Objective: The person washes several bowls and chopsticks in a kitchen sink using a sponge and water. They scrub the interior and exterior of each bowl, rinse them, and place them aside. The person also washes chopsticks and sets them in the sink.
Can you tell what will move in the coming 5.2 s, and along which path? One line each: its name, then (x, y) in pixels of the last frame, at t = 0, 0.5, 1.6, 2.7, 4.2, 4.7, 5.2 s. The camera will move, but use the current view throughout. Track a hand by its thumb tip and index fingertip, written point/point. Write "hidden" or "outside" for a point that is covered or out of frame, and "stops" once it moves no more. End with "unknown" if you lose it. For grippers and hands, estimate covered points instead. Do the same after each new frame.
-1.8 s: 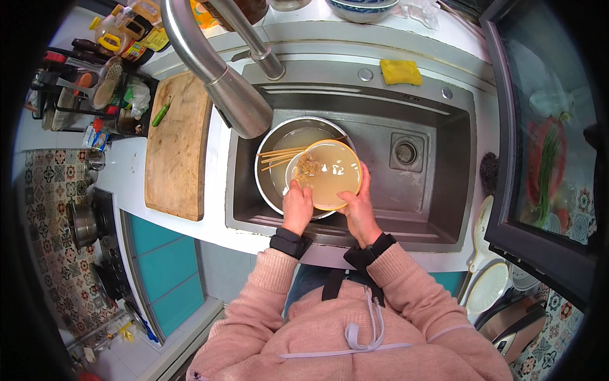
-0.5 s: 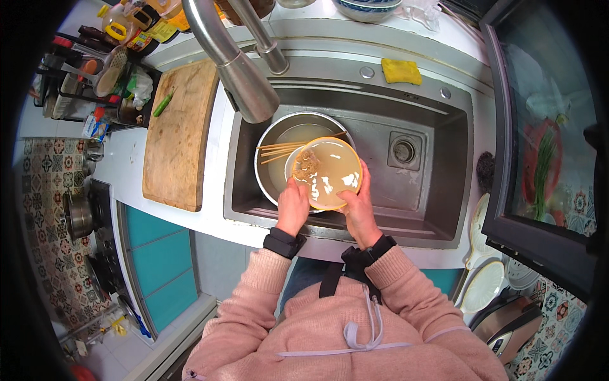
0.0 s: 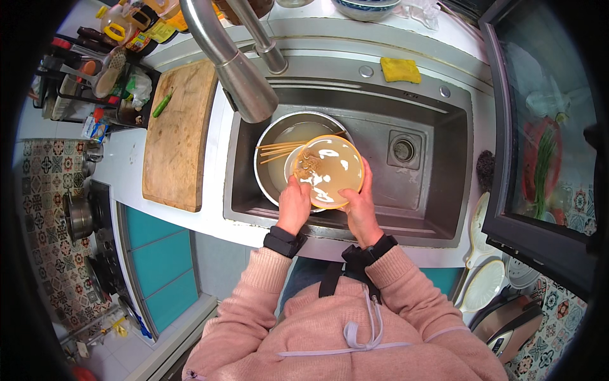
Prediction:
small tan scrubbing sponge: (307, 165) (310, 162) (332, 179) stops
left hand: (303, 183)/(297, 184) (303, 181)/(297, 181) (301, 178)/(296, 177) (312, 195)/(307, 181) (311, 178)/(304, 162) (314, 183)/(306, 181) (311, 160)/(305, 166)

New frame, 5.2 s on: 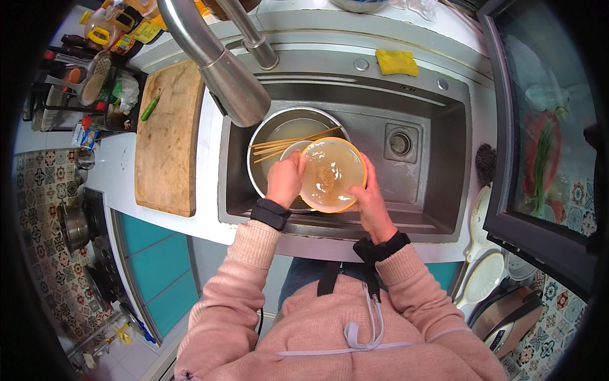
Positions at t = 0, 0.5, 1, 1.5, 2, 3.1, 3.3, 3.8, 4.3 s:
orange-rimmed patterned bowl: (332, 174) (331, 180) (332, 183) (335, 176) (336, 181) (334, 183) (335, 183) (333, 188) (334, 188)
left hand: (306, 159)/(300, 164) (303, 165)/(294, 170) (304, 168)/(299, 168) (308, 179)/(300, 169) (307, 173)/(299, 173) (306, 172)/(302, 174) (304, 174)/(299, 172) (303, 181)/(298, 170) (306, 181)/(298, 174)
right hand: (349, 190)/(360, 154) (350, 194)/(358, 155) (351, 197)/(357, 157) (352, 194)/(361, 156) (353, 199)/(360, 162) (353, 201)/(359, 162) stops

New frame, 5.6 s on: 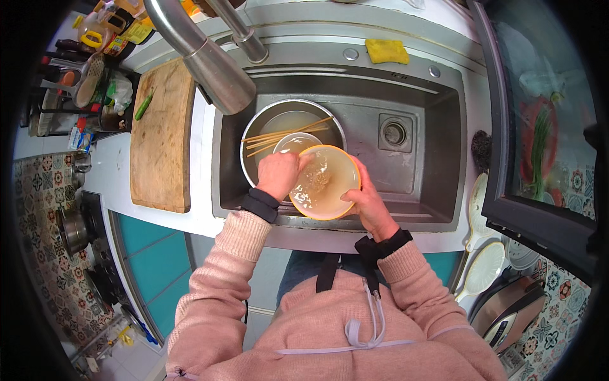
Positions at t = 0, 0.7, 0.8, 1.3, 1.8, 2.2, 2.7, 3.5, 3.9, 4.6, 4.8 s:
orange-rimmed patterned bowl: (324, 182) (329, 179) (329, 177) (326, 177) (325, 179) (327, 179) (331, 168) (330, 170) (331, 169) (324, 175) (326, 172)
small tan scrubbing sponge: (320, 176) (320, 176) (320, 176) (320, 176) (320, 176) (320, 176) (320, 176) (320, 176) (336, 166) hidden hidden
left hand: (299, 165)/(293, 160) (300, 170)/(297, 173) (299, 168)/(301, 165) (298, 170)/(295, 164) (296, 166)/(292, 160) (303, 159)/(293, 161) (306, 164)/(314, 163) (301, 160)/(307, 166) (327, 180)/(336, 171) (344, 177)/(349, 170) (327, 169)/(331, 160)
right hand: (346, 196)/(347, 157) (348, 193)/(353, 153) (349, 192)/(355, 153) (347, 192)/(352, 153) (345, 192)/(348, 152) (346, 193)/(350, 153) (350, 186)/(357, 148) unknown

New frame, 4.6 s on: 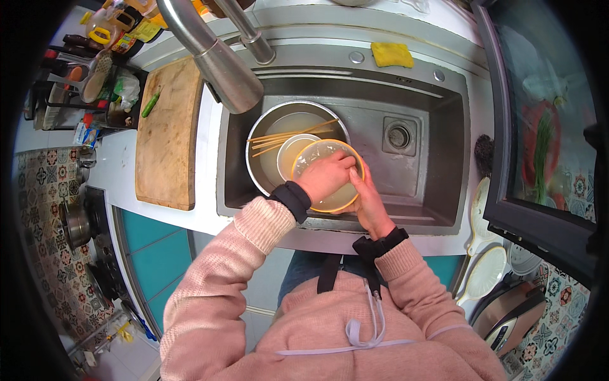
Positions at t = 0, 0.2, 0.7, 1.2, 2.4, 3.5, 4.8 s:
orange-rimmed patterned bowl: (328, 176) (330, 173) (336, 168) (342, 166) (350, 168) (343, 168) (344, 168)
left hand: (348, 178)/(353, 172) (331, 170)/(335, 162) (353, 188)/(350, 188) (345, 205)/(352, 195) (325, 195)/(333, 183) (337, 203)/(343, 193) (358, 204)/(369, 187)
right hand: (352, 170)/(353, 155) (353, 169)/(354, 152) (357, 166)/(362, 149) (360, 169)/(365, 148) (366, 172)/(372, 147) (364, 164)/(367, 147) (364, 167)/(367, 150)

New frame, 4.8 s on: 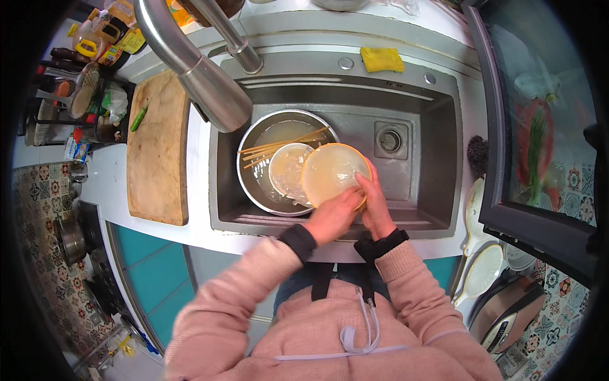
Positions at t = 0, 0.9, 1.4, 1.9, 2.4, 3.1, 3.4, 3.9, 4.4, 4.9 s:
left hand: (353, 212)/(362, 195) (329, 211)/(338, 199) (336, 220)/(353, 209) (339, 221)/(352, 213) (331, 213)/(338, 197) (346, 211)/(352, 203) (331, 217)/(344, 207) (333, 208)/(337, 197) (333, 215)/(341, 203) (328, 219)/(340, 209)

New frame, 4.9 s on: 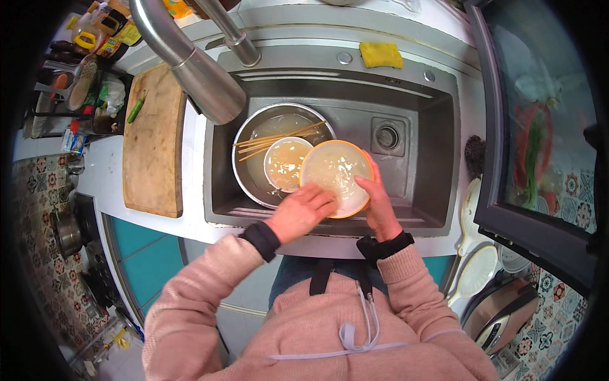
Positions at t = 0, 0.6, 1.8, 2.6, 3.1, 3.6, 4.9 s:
orange-rimmed patterned bowl: (337, 178) (341, 175) (324, 181) (326, 163) (317, 174) (365, 177) (341, 161)
left hand: (322, 214)/(335, 204) (328, 206)/(332, 188) (347, 187)/(353, 178) (343, 192)/(339, 183) (292, 158)/(302, 151) (299, 164)/(292, 162) (304, 149)/(319, 144)
right hand: (357, 178)/(362, 152) (359, 179)/(365, 152) (347, 173)/(352, 156) (339, 155)/(347, 146) (346, 146)/(323, 154) (397, 161)/(376, 160) (375, 140)/(354, 136)

